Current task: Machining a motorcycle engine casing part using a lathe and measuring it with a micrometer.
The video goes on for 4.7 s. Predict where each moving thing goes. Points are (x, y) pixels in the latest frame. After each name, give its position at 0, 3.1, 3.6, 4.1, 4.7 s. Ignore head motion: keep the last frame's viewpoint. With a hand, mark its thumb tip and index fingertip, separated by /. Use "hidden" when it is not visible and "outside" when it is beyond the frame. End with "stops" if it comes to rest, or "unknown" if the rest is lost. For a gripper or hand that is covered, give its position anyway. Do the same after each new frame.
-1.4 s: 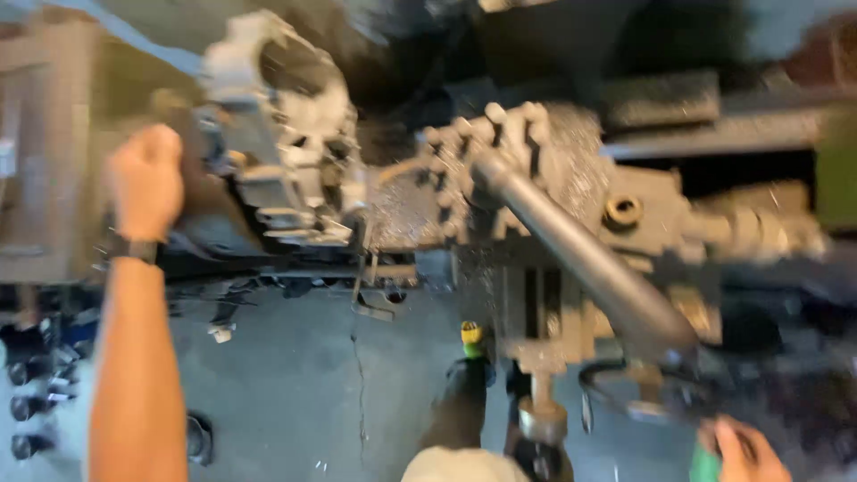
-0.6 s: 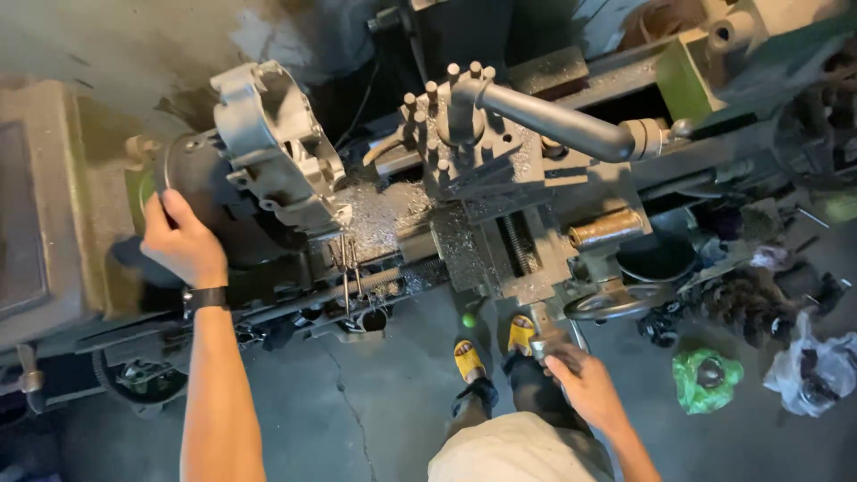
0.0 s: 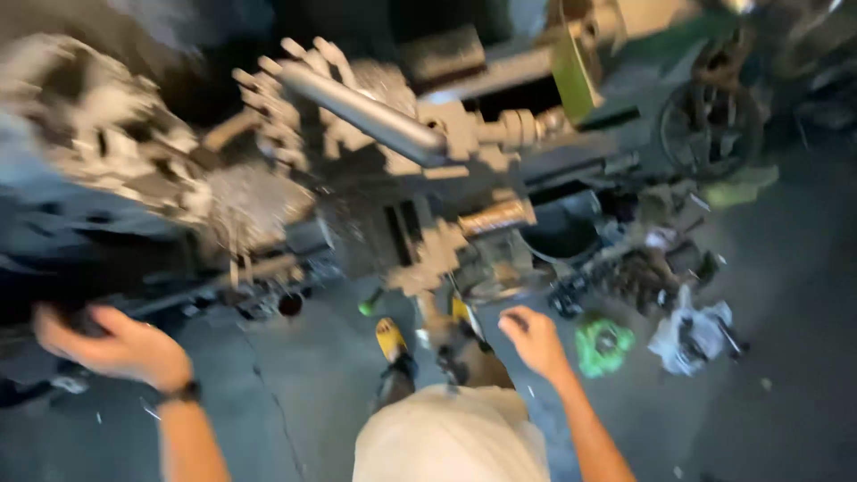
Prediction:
aluminium engine casing: (100, 127) (100, 127) (100, 127) (100, 127) (134, 126)
round steel lathe chuck: hidden outside outside outside (71, 186)
cross-slide crank handle: (439, 341) hidden hidden hidden (414, 350)
right hand: (503, 326)/(503, 319) (347, 219)/(352, 222) (324, 187)/(327, 192) (207, 443)/(188, 432) outside

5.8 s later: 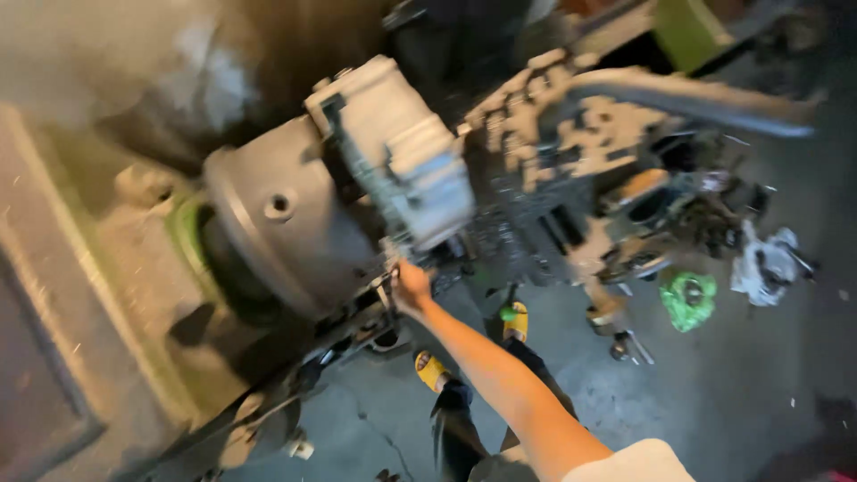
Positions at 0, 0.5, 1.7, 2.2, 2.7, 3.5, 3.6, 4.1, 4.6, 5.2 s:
aluminium engine casing: (395, 154) (395, 154) (395, 154) (395, 154) (395, 154) (395, 154) (395, 154) (395, 154) (395, 154) (412, 132)
round steel lathe chuck: (288, 221) (288, 221) (288, 221) (288, 221) (288, 221) (288, 221) (288, 221) (288, 221) (288, 221) (310, 203)
small metal socket wrench: (391, 274) (611, 328) (735, 254) (732, 246) (626, 162) hidden hidden hidden hidden hidden
right hand: (398, 281)/(400, 273) (649, 350)/(618, 332) (780, 262)/(750, 256) (759, 250)/(732, 245) (636, 172)/(624, 165) (754, 254)/(741, 241) (759, 253)/(746, 247) (792, 106)/(778, 108) outside (226, 184)/(207, 143)

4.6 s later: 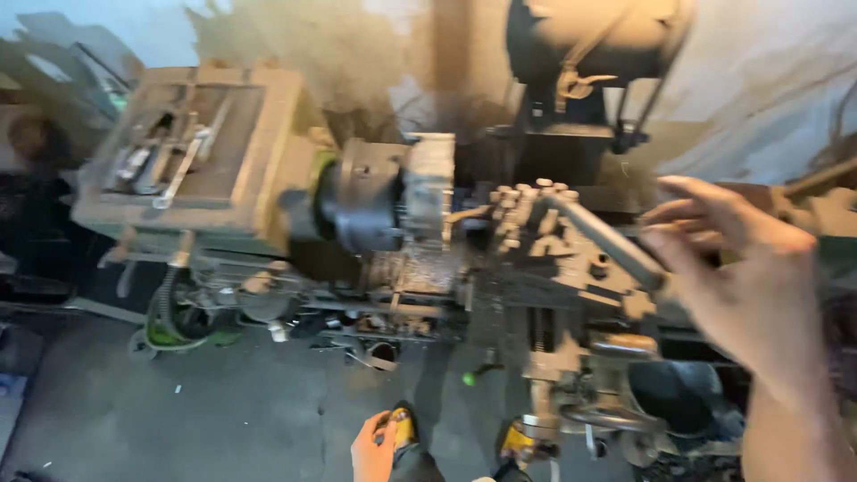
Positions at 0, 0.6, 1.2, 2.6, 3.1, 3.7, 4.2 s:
aluminium engine casing: (428, 201) (453, 188) (434, 211) stops
round steel lathe chuck: (368, 197) (385, 191) (372, 188) stops
cross-slide crank handle: (544, 439) (544, 439) (544, 439) (565, 429) (555, 427) stops
carriage handwheel: (612, 418) (612, 418) (612, 418) (619, 411) (638, 407) stops
lathe carriage with tool post: (536, 228) (536, 228) (536, 228) (514, 219) (549, 219) (525, 218) (525, 218)
small metal socket wrench: hidden hidden hidden hidden hidden (637, 306) (747, 376)
left hand: (393, 418)/(387, 409) (292, 344)/(307, 341) (302, 325)/(317, 323) (566, 440)/(551, 425) (556, 438)/(534, 424) (554, 436)/(534, 424) (560, 428)/(544, 425)
right hand: (648, 224)/(663, 178) (344, 155)/(350, 133) (374, 346)/(372, 309) (672, 416)/(663, 410) (684, 378)/(677, 371) (641, 320)/(638, 311) (757, 390)/(751, 372)

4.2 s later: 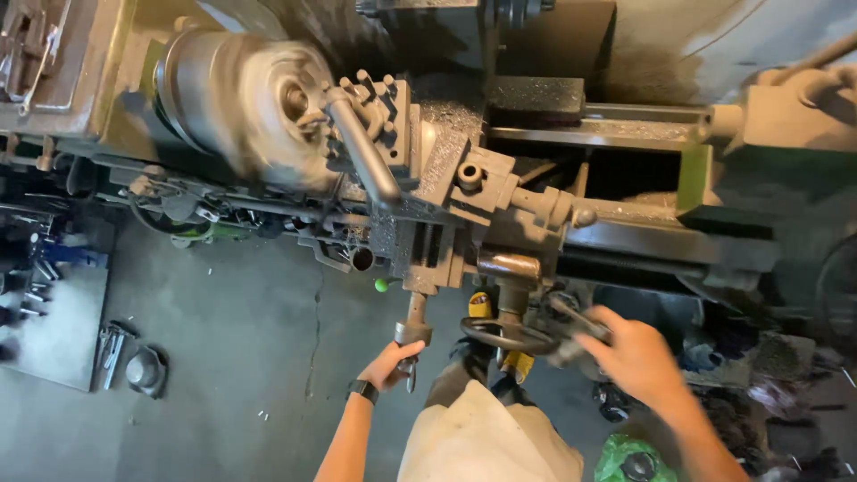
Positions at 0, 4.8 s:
small metal socket wrench: (578, 319) (588, 187)
left hand: (420, 344)/(416, 339) (412, 379)/(412, 356)
right hand: (578, 335)/(588, 315) (610, 192)/(609, 182)

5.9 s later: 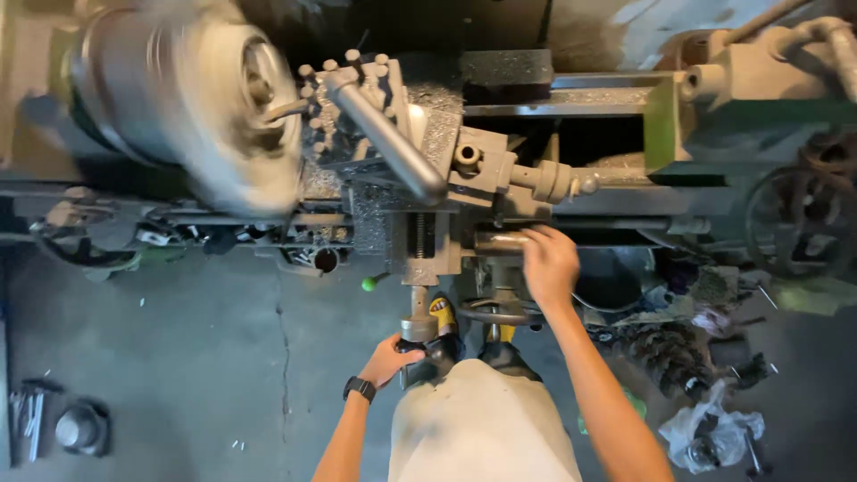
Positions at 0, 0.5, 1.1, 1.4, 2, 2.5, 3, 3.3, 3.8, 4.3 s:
left hand: (421, 354)/(419, 337) (422, 351)/(413, 341) (423, 353)/(414, 341) (426, 353)/(405, 339) (435, 348)/(397, 345) (431, 348)/(398, 348) (424, 352)/(418, 348) (425, 350)/(413, 347) (430, 343)/(422, 336) (425, 340)/(425, 335)
right hand: (530, 244)/(531, 235) (539, 319)/(538, 317) (500, 318)/(525, 309) (529, 294)/(541, 299) (528, 301)/(538, 297) (531, 303)/(537, 298) stops

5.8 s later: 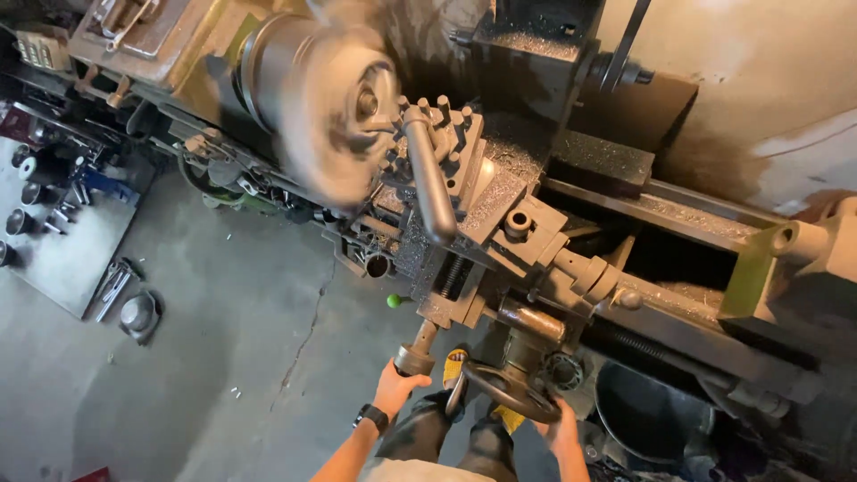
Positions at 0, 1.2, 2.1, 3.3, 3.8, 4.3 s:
carriage handwheel: (512, 391) (498, 397) (495, 395) (495, 391) (505, 401) (498, 394)
left hand: (428, 378)/(417, 365) (489, 373)/(495, 379) (500, 381)/(494, 389) (505, 383)/(493, 387) (486, 377)/(491, 386) (472, 362)/(477, 369)
right hand: (557, 396)/(543, 392) (513, 414)/(524, 404) (490, 405)/(510, 402) (497, 408)/(523, 407) (523, 419)/(542, 401) (511, 415)/(531, 412)

